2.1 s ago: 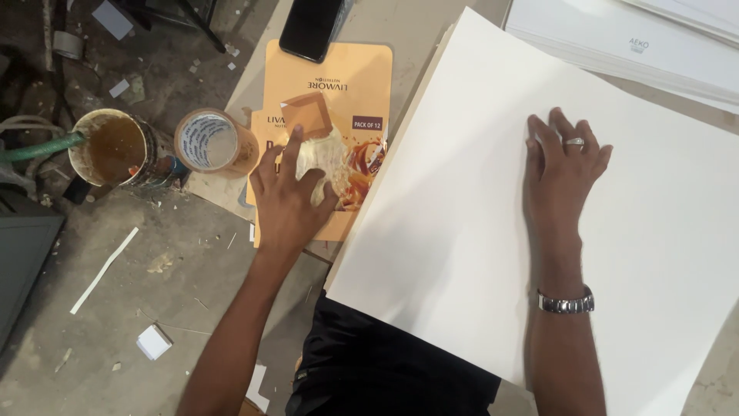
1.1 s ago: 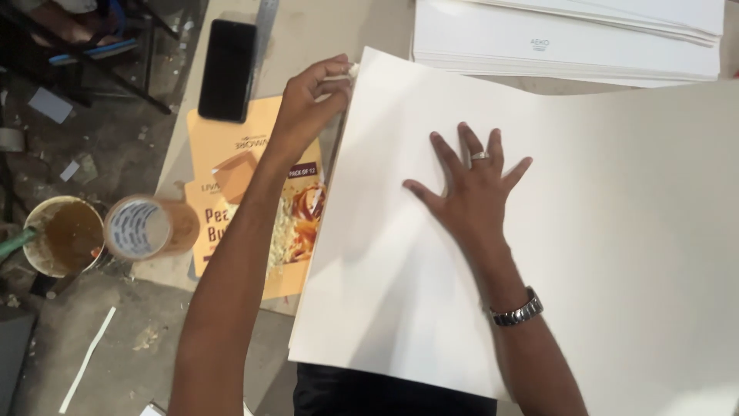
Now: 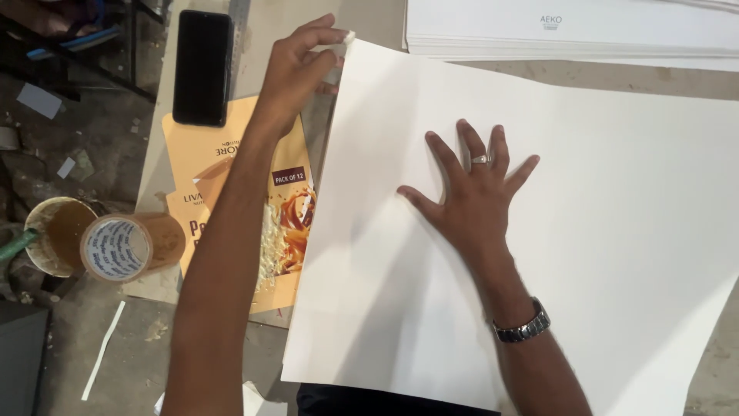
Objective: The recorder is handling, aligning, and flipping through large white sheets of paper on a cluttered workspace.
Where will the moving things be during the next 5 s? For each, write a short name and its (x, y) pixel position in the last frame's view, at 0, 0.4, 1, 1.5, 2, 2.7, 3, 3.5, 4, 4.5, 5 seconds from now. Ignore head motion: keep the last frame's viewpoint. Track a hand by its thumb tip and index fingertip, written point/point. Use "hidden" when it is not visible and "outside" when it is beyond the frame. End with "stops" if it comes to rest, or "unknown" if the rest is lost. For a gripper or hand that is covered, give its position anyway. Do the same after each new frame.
left hand: (335, 59)/(344, 39) (334, 73)/(343, 61) (332, 61)/(346, 53) (311, 172)/(328, 161) (290, 339)/(297, 337) (284, 340)/(295, 334) (266, 392)/(276, 395) (316, 88)/(340, 61) (317, 79)/(342, 64) (315, 84)/(343, 69) (317, 257)/(319, 253)
right hand: (399, 192)/(430, 138) (399, 194)/(430, 140) (399, 195)/(430, 141) (401, 196)/(432, 142) (406, 200)/(439, 151) (406, 199)/(441, 150) (407, 194)/(441, 148) (402, 192)/(433, 143) (405, 195)/(433, 143) (406, 194)/(434, 143) (411, 195)/(439, 149)

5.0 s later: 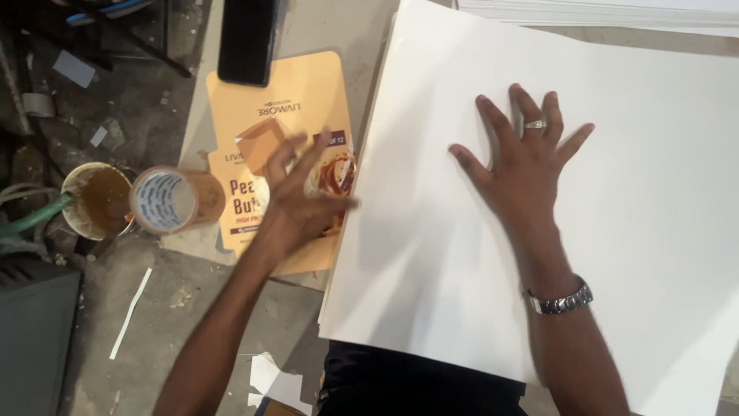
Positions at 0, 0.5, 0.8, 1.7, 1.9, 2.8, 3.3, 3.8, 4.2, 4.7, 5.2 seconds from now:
large white paper sheet: (545, 210) (545, 210) (550, 227) (603, 196) (655, 200) outside outside outside outside outside outside
left hand: (351, 210)/(356, 204) (305, 369)/(319, 371) (414, 357)/(445, 328) (438, 361)/(457, 350) (452, 388)/(442, 384) (469, 334)/(437, 277) (466, 331)/(437, 271) (465, 323)/(437, 263) (533, 148)/(462, 84) (503, 124)/(455, 79) (505, 121)/(465, 76)
right hand: (450, 150)/(482, 103) (461, 154)/(490, 114) (462, 176)/(479, 136) (488, 375)/(475, 307) (577, 226)/(568, 195) (508, 5)/outside (504, 14)/outside (497, 20)/outside (494, 21)/outside (499, 18)/outside (500, 20)/outside

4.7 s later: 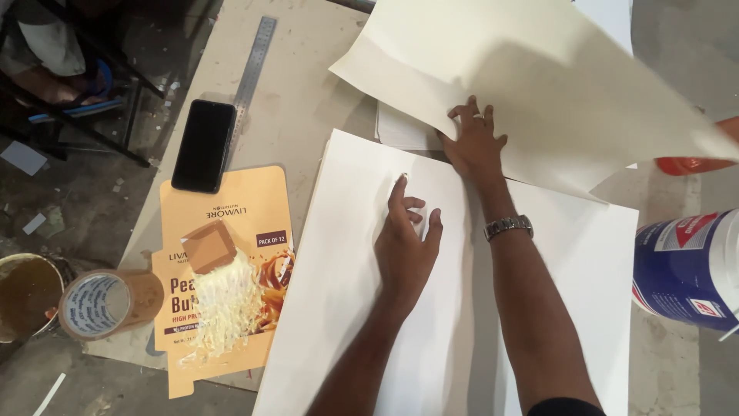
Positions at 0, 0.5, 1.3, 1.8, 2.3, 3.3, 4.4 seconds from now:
left hand: (438, 216)/(400, 179) (439, 214)/(408, 178) (418, 209)/(383, 179) (234, 301)/(219, 275) (243, 294)/(232, 270) (329, 162)/(335, 141) (333, 135)/(348, 125)
right hand: (435, 133)/(452, 118) (436, 135)/(453, 113) (417, 249)/(430, 225) (409, 253)/(434, 223) (406, 252)/(431, 224) (401, 250)/(421, 220) (403, 251)/(424, 219)

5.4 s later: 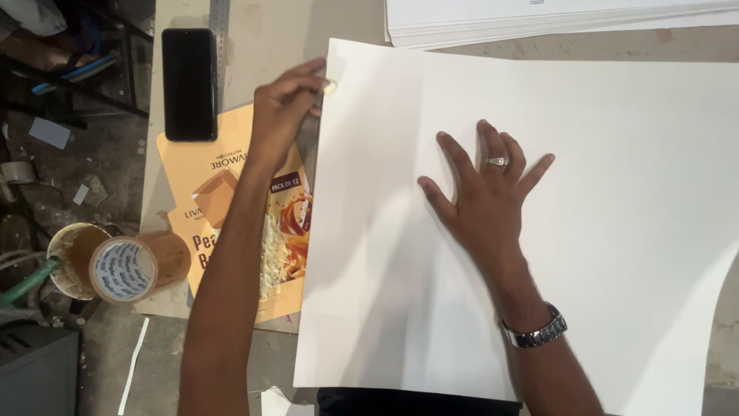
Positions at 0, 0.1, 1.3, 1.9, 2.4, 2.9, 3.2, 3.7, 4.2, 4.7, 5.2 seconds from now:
left hand: (312, 93)/(327, 85) (312, 108)/(326, 99) (294, 366)/(300, 357) (295, 350)/(311, 345) (271, 368)/(290, 347) (309, 85)/(332, 52) (300, 85)/(331, 62) (311, 76)/(340, 52) (311, 212)/(327, 215) (289, 372)/(310, 384) (282, 383)/(307, 395)
right hand: (421, 183)/(442, 141) (421, 183)/(442, 142) (433, 191)/(459, 156) (428, 196)/(458, 156) (433, 186)/(460, 147) (423, 187)/(446, 146) (423, 187)/(446, 147) (425, 189)/(448, 148) (429, 190)/(452, 150) (439, 196)/(467, 158) (444, 194)/(467, 157)

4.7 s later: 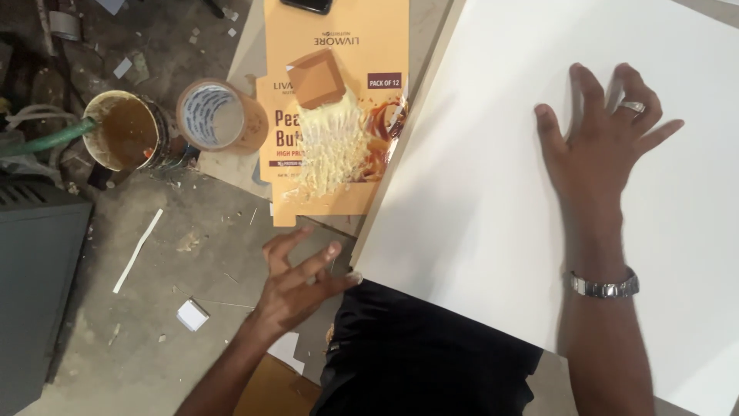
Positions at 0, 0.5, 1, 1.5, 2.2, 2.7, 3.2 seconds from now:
large white paper sheet: (583, 196) (583, 196) (583, 196) (583, 196) (731, 80) outside outside
left hand: (331, 268)/(357, 280) (325, 276)/(353, 288) (388, 303)/(406, 271) (450, 312)/(491, 235) (471, 325)/(482, 306) (486, 250)/(477, 202) (473, 253)/(456, 202)
right hand: (537, 115)/(576, 82) (540, 115)/(576, 80) (541, 108)/(582, 71) (592, 170)/(594, 144) (626, 143)/(636, 117) outside outside

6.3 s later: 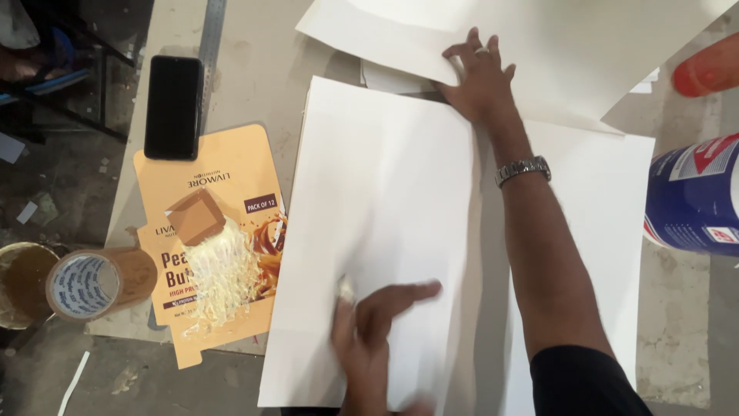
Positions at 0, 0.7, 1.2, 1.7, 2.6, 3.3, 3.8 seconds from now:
large white paper sheet: (520, 40) (533, 5) (516, 10) hidden hidden hidden hidden
left hand: (444, 389)/(395, 317) (428, 316)/(409, 271) (426, 318)/(411, 274) (415, 312)/(402, 268) (241, 269)/(223, 242) (229, 276)/(229, 257) (232, 248)/(249, 220)
right hand: (433, 85)/(446, 55) (434, 75)/(450, 53) (433, 78)/(449, 55) (424, 97)/(435, 94) (405, 205)/(421, 169) (404, 206)/(421, 170) (400, 202)/(420, 160)

